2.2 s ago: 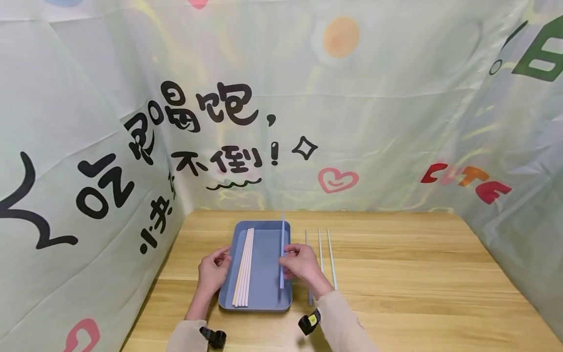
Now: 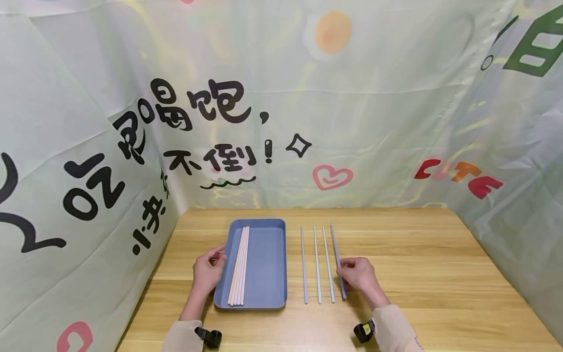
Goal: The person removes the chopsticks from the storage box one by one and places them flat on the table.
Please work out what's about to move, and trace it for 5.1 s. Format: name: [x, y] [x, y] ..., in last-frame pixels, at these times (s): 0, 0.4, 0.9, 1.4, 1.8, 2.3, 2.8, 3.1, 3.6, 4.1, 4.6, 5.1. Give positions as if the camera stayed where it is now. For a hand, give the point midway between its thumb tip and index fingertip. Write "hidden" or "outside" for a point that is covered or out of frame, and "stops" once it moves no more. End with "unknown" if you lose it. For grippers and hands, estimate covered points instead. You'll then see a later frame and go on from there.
right hand: [344, 269] [344, 271] [345, 274] [345, 274] [345, 273] [336, 263] [308, 257] [292, 257] [278, 261] [266, 267] [261, 273] [253, 275]

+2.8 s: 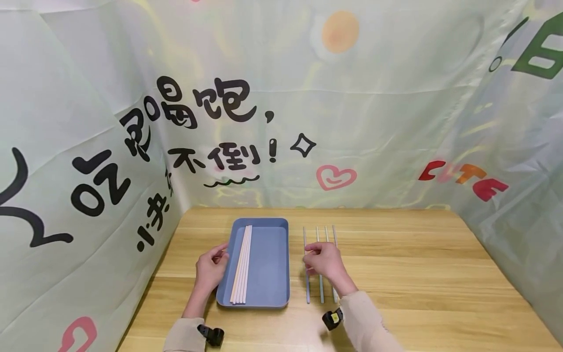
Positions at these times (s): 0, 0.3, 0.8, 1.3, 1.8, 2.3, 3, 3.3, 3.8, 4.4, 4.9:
right hand: [311, 257] [295, 257] [281, 260] [269, 267] [264, 272] [256, 274] [253, 274] [252, 276] [253, 276] stops

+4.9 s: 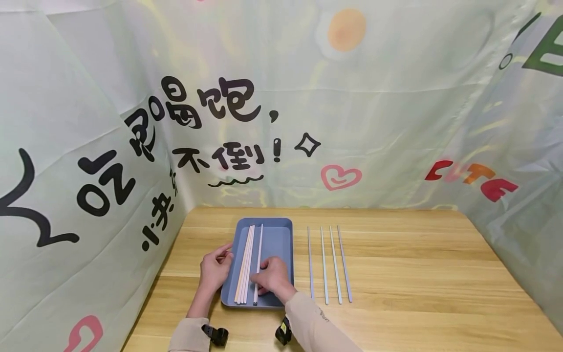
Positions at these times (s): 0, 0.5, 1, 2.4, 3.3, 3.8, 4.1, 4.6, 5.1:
pale pink chopstick: [259, 262] [263, 258] [270, 253] [319, 248] [351, 256] [354, 259] stops
right hand: [260, 278] [263, 274] [272, 266] [323, 257] [355, 266] [360, 270] [362, 272] stops

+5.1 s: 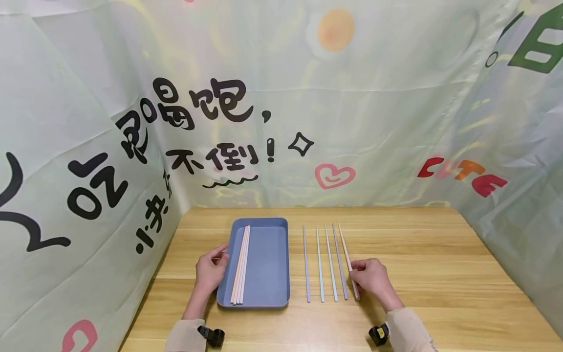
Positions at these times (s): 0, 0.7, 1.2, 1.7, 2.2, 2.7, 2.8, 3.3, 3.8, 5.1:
right hand: [357, 272] [357, 274] [350, 263] [312, 257] [291, 258] [275, 257] [272, 258] [260, 267] [251, 274] [250, 277]

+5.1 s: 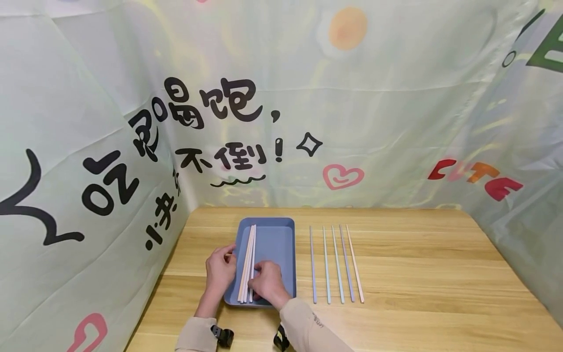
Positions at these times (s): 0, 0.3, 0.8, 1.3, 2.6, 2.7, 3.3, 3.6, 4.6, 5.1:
pale pink chopstick: [252, 263] [254, 263] [255, 263] [258, 263] [291, 251] [295, 250] [316, 248] [329, 250] [360, 255] [370, 260]
right hand: [256, 276] [257, 277] [257, 277] [260, 277] [295, 264] [300, 263] [322, 261] [335, 264] [368, 269] [380, 274]

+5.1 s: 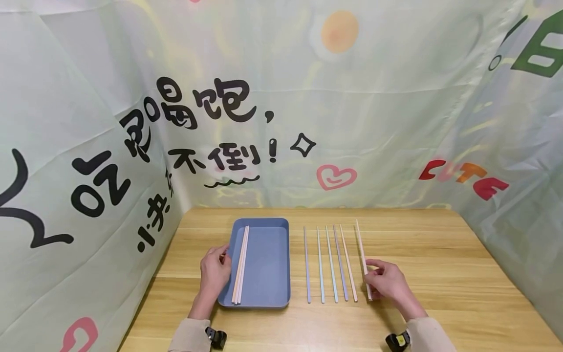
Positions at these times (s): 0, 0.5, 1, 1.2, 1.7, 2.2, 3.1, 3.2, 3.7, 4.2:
right hand: [373, 273] [372, 275] [371, 277] [370, 278] [369, 277] [354, 269] [298, 262] [293, 263] [272, 268] [261, 272]

